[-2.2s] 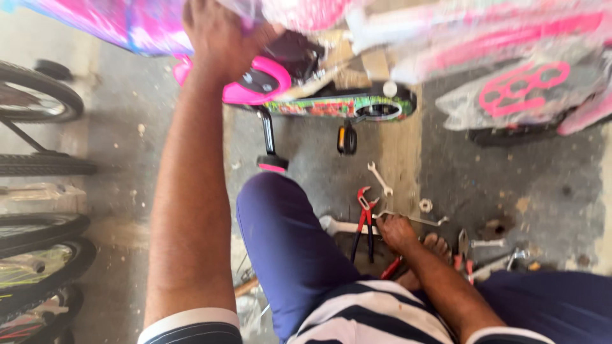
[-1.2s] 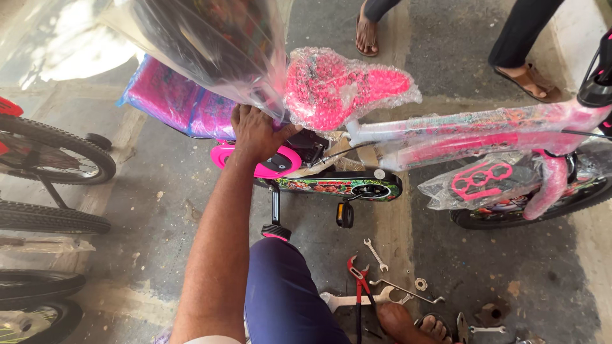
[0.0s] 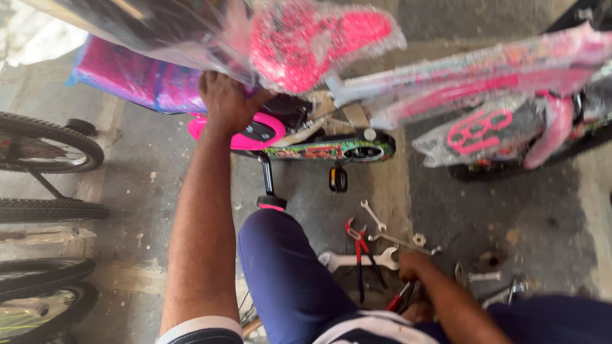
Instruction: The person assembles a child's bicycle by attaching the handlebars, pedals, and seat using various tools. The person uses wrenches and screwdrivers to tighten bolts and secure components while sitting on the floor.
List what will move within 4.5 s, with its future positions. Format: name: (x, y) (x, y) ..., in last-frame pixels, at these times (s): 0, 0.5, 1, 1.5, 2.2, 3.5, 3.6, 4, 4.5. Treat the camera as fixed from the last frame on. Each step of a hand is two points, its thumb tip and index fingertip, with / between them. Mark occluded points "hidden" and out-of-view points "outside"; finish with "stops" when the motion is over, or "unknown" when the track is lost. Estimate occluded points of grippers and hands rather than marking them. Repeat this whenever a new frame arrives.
small silver wrench: hidden (394, 179) (369, 181) (367, 170) (370, 168) (374, 166) (377, 166) (380, 174) (380, 171)
black pedal with orange reflector: (338, 179) (338, 179) (338, 179) (338, 179) (355, 184) (371, 184) (373, 186) (375, 191) (379, 193)
left hand: (274, 94)/(242, 61) (281, 95)/(253, 65) (278, 97)/(249, 68) (278, 99)/(250, 69) (276, 98)/(247, 65) (275, 97)/(244, 62) (288, 111)/(254, 106) (377, 198)/(369, 183) (386, 205)/(376, 182)
right hand: (403, 273)/(403, 265) (387, 180)/(387, 181) (368, 187)/(368, 179) (367, 174)/(365, 169) (368, 166)/(364, 171) (376, 165)/(370, 170) (380, 167)/(373, 173) (381, 175)/(375, 180) (382, 173)/(378, 180)

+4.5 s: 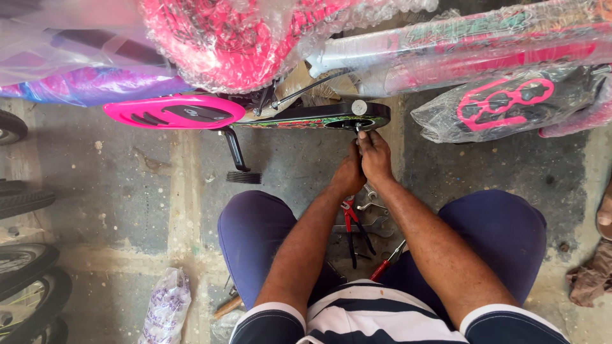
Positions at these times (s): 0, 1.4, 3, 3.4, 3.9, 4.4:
pink and white child's bicycle: (342, 72) (311, 70) hidden (342, 49) (337, 47) (331, 45)
small silver wrench: (359, 131) outside hidden hidden hidden hidden
black pedal with orange reflector: (359, 161) (349, 155) (334, 137) (315, 157) (314, 136) (321, 149)
left hand: (366, 167)/(355, 141) (355, 144)/(341, 140) (345, 141)/(328, 139) (328, 147)/(311, 143) (330, 136)/(316, 137) (335, 151)/(316, 146)
right hand: (361, 134)/(356, 142) outside unknown

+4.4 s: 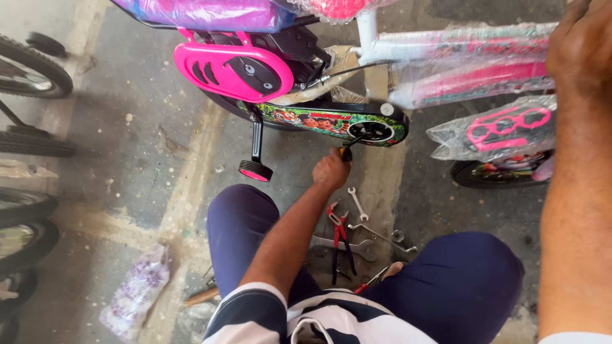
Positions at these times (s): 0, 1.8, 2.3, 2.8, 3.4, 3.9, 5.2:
pink and white child's bicycle: (381, 62) hidden (359, 73) (333, 75) stops
red-handled screwdriver: (370, 282) (370, 282) (370, 282) (370, 282) (370, 282) (353, 287) (347, 242)
black pedal with orange reflector: (343, 156) (366, 166) stops
left hand: (352, 165)/(335, 156) (354, 154)/(342, 149) (314, 146)/(305, 135) (332, 147)/(325, 139) (328, 146)/(322, 139) (348, 158)/(342, 148) (353, 171)/(347, 160)

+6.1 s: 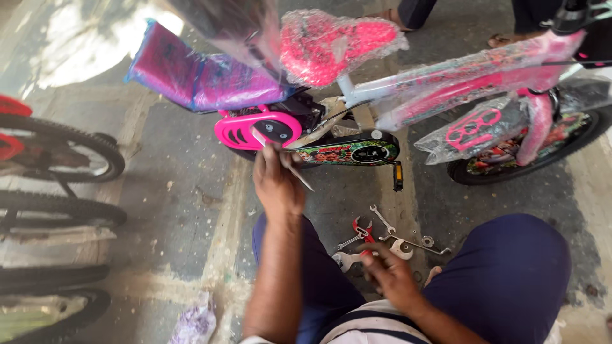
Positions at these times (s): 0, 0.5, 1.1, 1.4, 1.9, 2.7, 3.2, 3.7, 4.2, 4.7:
red-handled screwdriver: (369, 255) (418, 219) (437, 269) (411, 267) (436, 243) (386, 72) (330, 46) (331, 58) (325, 54) (328, 51)
left hand: (268, 146)/(281, 147) (365, 220)/(372, 207) (367, 246)/(372, 235) (377, 250)/(388, 243) (379, 212)/(379, 187) (388, 146)/(377, 130) (394, 136)/(380, 128) (395, 136)/(381, 127) stops
right hand: (369, 247)/(363, 236) (407, 228)/(411, 206) (403, 259)/(402, 239) (403, 262)/(404, 243) (432, 237)/(420, 213) (458, 144)/(437, 131) (415, 122)/(407, 122) (416, 120)/(413, 113) (405, 125)/(414, 129) (414, 119)/(413, 113)

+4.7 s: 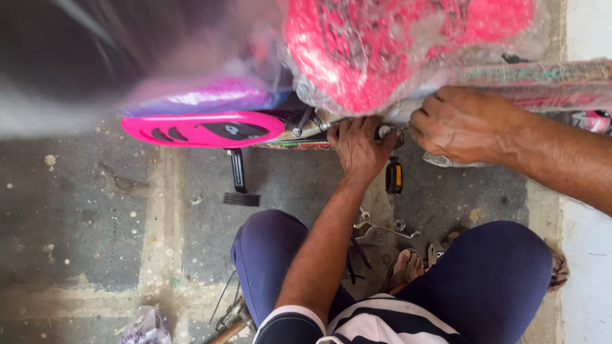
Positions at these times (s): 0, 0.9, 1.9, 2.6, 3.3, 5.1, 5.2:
pink and white child's bicycle: (373, 103) (373, 103) (373, 103) (368, 107) (341, 111) (337, 102) (333, 101)
red-handled screwdriver: (408, 127) hidden (415, 173) (453, 138) (427, 119) hidden hidden
left hand: (395, 137)/(380, 125) (402, 143)/(389, 124) (411, 166)/(408, 154) (413, 117)/(418, 56) (425, 105)/(382, 81) (281, 85)/(269, 57) (277, 90)/(272, 65)
right hand: (433, 131)/(428, 120) (431, 154)/(434, 151) (414, 187)/(421, 180) (450, 136)/(435, 145) (487, 98)/(450, 82) unknown

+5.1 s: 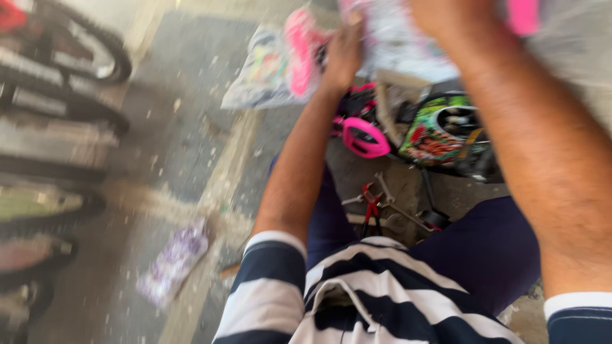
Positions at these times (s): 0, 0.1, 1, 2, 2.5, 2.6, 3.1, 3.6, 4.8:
pink and white child's bicycle: (402, 67) (398, 67) (386, 42) (387, 49) (386, 55) (388, 59) (389, 45) (388, 48) (372, 34)
left hand: (359, 38)/(356, 12) (354, 44)/(357, 18) outside (321, 9)/outside (320, 9)/outside (321, 9)/outside (324, 4)/outside (322, 8)/outside (319, 13)/(337, 18)

